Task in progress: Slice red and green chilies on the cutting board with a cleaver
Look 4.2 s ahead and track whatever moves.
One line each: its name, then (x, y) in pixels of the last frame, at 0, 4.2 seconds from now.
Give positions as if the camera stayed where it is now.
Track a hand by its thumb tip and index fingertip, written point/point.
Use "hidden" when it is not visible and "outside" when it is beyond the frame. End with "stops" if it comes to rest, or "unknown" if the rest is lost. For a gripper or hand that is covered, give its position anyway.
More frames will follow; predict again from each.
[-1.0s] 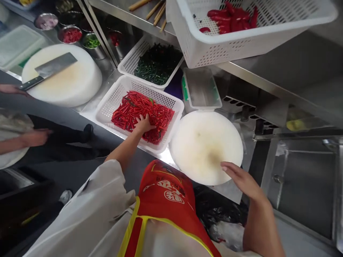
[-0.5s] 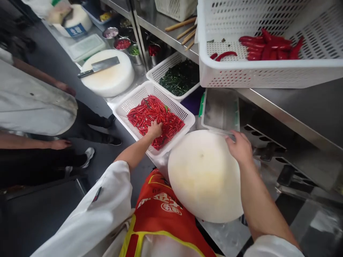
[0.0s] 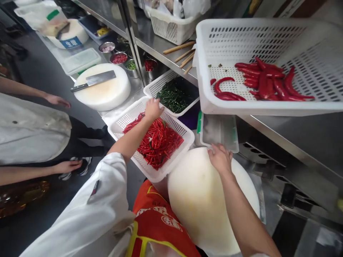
left hand: (163, 107)/(159, 99) (154, 150)/(157, 134)
right hand: (210, 148)/(211, 144) outside

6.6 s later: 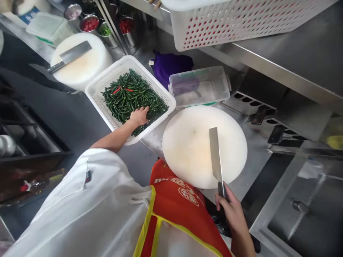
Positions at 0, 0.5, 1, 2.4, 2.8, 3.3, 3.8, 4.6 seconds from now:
black-handled cleaver: hidden (220, 166) (237, 178) (254, 183) (255, 178) (260, 177) (262, 177) (267, 181)
handful of green chilies: hidden (130, 104) (182, 137) (207, 148) (209, 146) (207, 149) (209, 149) (210, 151)
left hand: (148, 121)/(149, 109) (142, 113)/(140, 103) (185, 141)/(190, 129) (211, 142)/(204, 134) (211, 154)/(211, 144) (217, 144)/(215, 142) (226, 141)/(218, 143) (228, 146)/(223, 146)

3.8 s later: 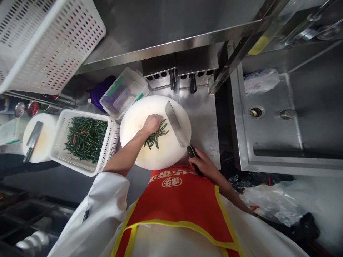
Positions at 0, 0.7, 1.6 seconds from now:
left hand: (162, 119)/(162, 123) (166, 120)/(167, 122) (222, 157)/(233, 134)
right hand: (190, 160)/(186, 150) (190, 161)/(188, 157) unknown

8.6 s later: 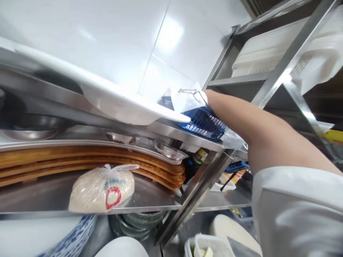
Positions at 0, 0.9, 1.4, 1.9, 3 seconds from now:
translucent white plastic sheet: hidden (226, 25) (273, 199) outside outside

